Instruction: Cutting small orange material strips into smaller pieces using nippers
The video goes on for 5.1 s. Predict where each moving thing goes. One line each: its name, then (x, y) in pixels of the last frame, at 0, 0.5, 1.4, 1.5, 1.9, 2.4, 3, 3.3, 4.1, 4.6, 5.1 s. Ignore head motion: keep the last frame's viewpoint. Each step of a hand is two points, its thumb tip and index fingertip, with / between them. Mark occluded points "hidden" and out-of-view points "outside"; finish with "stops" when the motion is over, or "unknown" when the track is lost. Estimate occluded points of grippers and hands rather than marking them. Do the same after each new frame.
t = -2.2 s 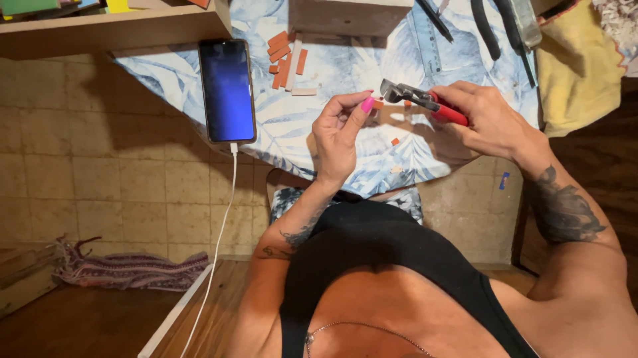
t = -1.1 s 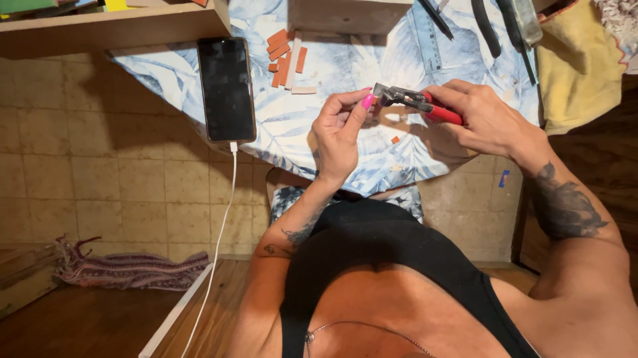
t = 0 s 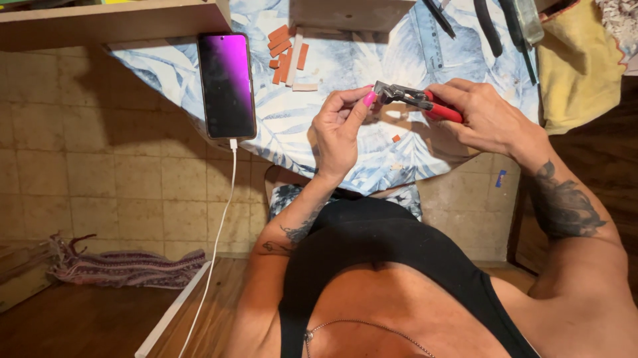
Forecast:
red-handled nippers: (419, 99) (421, 94) (418, 93) (420, 94) (420, 92) (423, 86) (417, 92) (414, 93) (419, 93) stops
left hand: (368, 101)/(369, 90) (363, 95)/(368, 88) (361, 96)/(366, 92) (362, 96)/(367, 92) (361, 95)/(367, 91) (357, 92)/(363, 90) (361, 95)/(366, 94) (360, 95)/(366, 96) (356, 98)/(363, 90) (367, 99)/(371, 87) (367, 98)/(372, 85)
right hand: (451, 116)/(425, 97) (448, 115)/(431, 88) (438, 110)/(433, 93) (438, 110)/(433, 94) (440, 109)/(436, 96) (446, 106)/(440, 90) (442, 113)/(426, 88) (439, 114)/(420, 89) (446, 114)/(427, 92) (447, 118)/(432, 86) (437, 119)/(433, 89)

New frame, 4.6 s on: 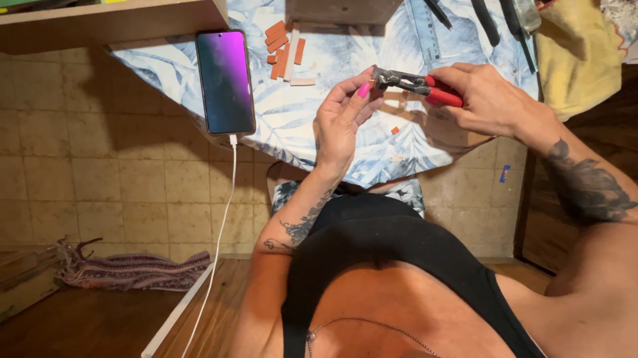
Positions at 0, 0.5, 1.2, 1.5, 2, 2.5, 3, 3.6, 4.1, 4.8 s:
red-handled nippers: (419, 85) (420, 84) (419, 85) (420, 86) (421, 86) (421, 86) (422, 86) (413, 99) (464, 81) (502, 68)
short orange strip: (371, 85) (371, 85) (371, 87) (371, 87) (373, 89) (373, 88) (373, 86) (367, 106) hidden hidden
left hand: (364, 91)/(368, 80) (365, 91)/(369, 78) (363, 93)/(369, 79) (364, 93)/(370, 80) (365, 94)/(370, 81) (366, 93)/(370, 79) (364, 92)/(370, 77) (360, 81)/(382, 71) (365, 79)/(382, 82) (369, 114)/(370, 93)
right hand: (445, 109)/(429, 78) (435, 110)/(431, 81) (435, 112)/(429, 84) (435, 111)/(430, 83) (436, 114)/(428, 81) (437, 113)/(430, 87) (440, 110)/(441, 108) (428, 115)/(446, 89) (466, 103)/(468, 94) (468, 96)/(457, 86)

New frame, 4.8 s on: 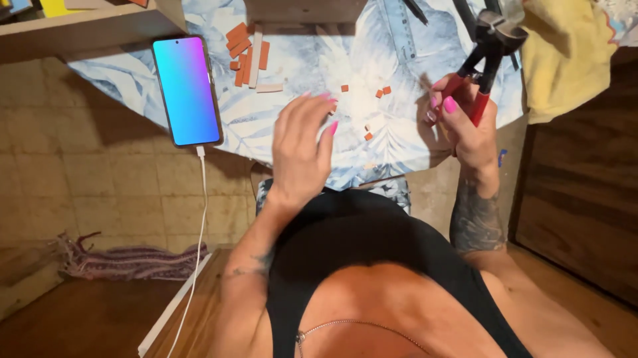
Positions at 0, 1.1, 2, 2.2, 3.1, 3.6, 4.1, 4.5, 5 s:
red-handled nippers: (480, 70) (442, 75) (476, 66) (479, 60) (459, 66) (447, 67) (434, 75) (410, 60) (405, 66)
long orange strip: hidden hidden hidden hidden hidden hidden (325, 88) (336, 78) (342, 76)
small orange square piece: (368, 136) (332, 105) (347, 71) (344, 73) (344, 73) (344, 73) (344, 73) hidden hidden
small orange square piece: (379, 93) (379, 93) (374, 64) (368, 60) (368, 60) (368, 60) (368, 60) (368, 60) hidden
left hand: (335, 124)/(335, 103) (345, 151)/(329, 118) (398, 151)/(388, 85) (405, 166)/(400, 105) (333, 127)/(336, 87) (261, 86)/(264, 101) (311, 99)/(316, 94) (334, 84)/(332, 74) (337, 75)/(331, 71)
right hand: (444, 100)/(434, 87) (419, 108)/(419, 96) (436, 100)/(428, 87) (437, 98)/(428, 87) (428, 104)/(424, 96) (419, 100)/(416, 96) (423, 104)/(422, 92) (422, 87)/(417, 61) (429, 86)/(418, 59)

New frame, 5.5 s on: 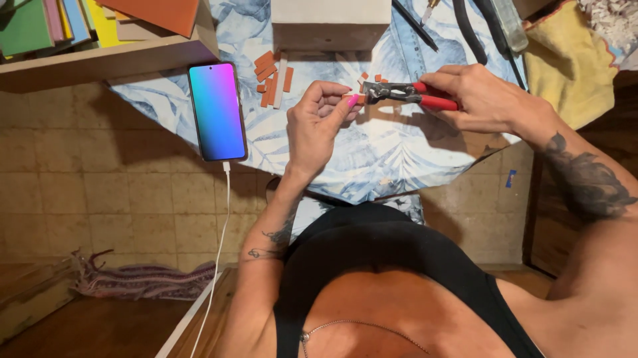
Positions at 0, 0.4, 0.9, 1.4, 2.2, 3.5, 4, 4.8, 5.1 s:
left hand: (353, 96)/(349, 93) (356, 97)/(350, 94) (353, 98)/(348, 93) (341, 92)/(347, 89) (339, 93)/(345, 92) stops
right hand: (436, 109)/(421, 89) (434, 110)/(420, 87) (438, 109)/(425, 92) (430, 106)/(432, 101) (435, 106)/(419, 80) (426, 113)/(407, 84) (427, 114)/(407, 86) (424, 105)/(411, 88) (426, 105)/(413, 90)

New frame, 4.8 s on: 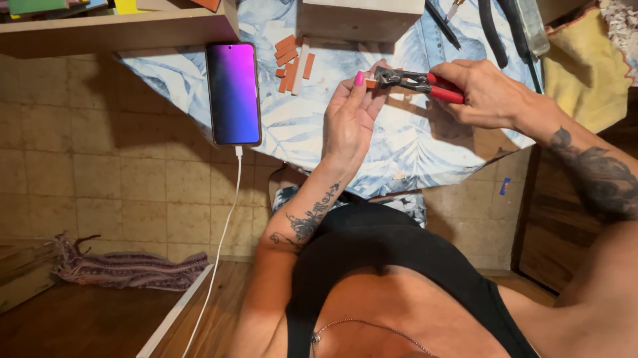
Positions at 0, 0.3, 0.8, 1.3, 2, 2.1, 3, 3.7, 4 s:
red-handled nippers: (420, 83) (419, 83) (421, 78) (420, 80) (420, 81) (420, 80) (423, 77) (452, 78) (449, 79)
long orange strip: (371, 84) (370, 85) (370, 82) (373, 84) (375, 82) (375, 82) (375, 79) (402, 78) (392, 74)
left hand: (359, 79)/(365, 82) (360, 81)/(365, 81) (358, 78)/(365, 79) (364, 81)/(368, 81) (367, 80)/(368, 81) (367, 79)/(368, 82) (368, 78)/(373, 79) (392, 82)/(394, 73) (384, 79)/(392, 77)
right hand: (446, 100)/(433, 82) (449, 100)/(435, 84) (445, 99)/(427, 73) (446, 105)/(424, 72) (447, 106)/(427, 75) (447, 106)/(429, 79) (452, 98)/(436, 75) (462, 98)/(460, 74) (463, 99)/(458, 76)

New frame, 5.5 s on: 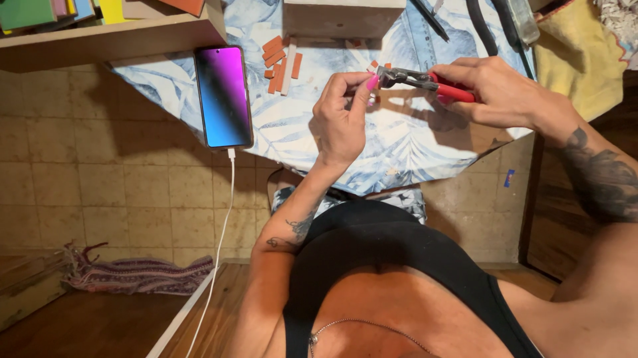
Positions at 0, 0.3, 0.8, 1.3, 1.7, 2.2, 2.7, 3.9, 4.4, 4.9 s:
red-handled nippers: (425, 82) (423, 82) (419, 82) (421, 82) (423, 83) (422, 82) (423, 84) (419, 87) (411, 79) (409, 79)
left hand: (370, 81)/(371, 80) (369, 82)/(369, 79) (365, 83)/(366, 81) (360, 80)/(364, 93) (366, 84)/(366, 104) (367, 84)/(364, 106) (368, 85)/(365, 104) (366, 85)/(364, 103) (361, 82)/(361, 95) (359, 88)/(365, 85)
right hand: (447, 104)/(428, 73) (448, 104)/(426, 79) (442, 102)/(424, 79) (448, 102)/(429, 78) (455, 106)/(429, 80) (452, 105)/(425, 77) (449, 107)/(428, 81) (447, 105)/(428, 90) (437, 95)/(422, 70) (435, 91)/(424, 65)

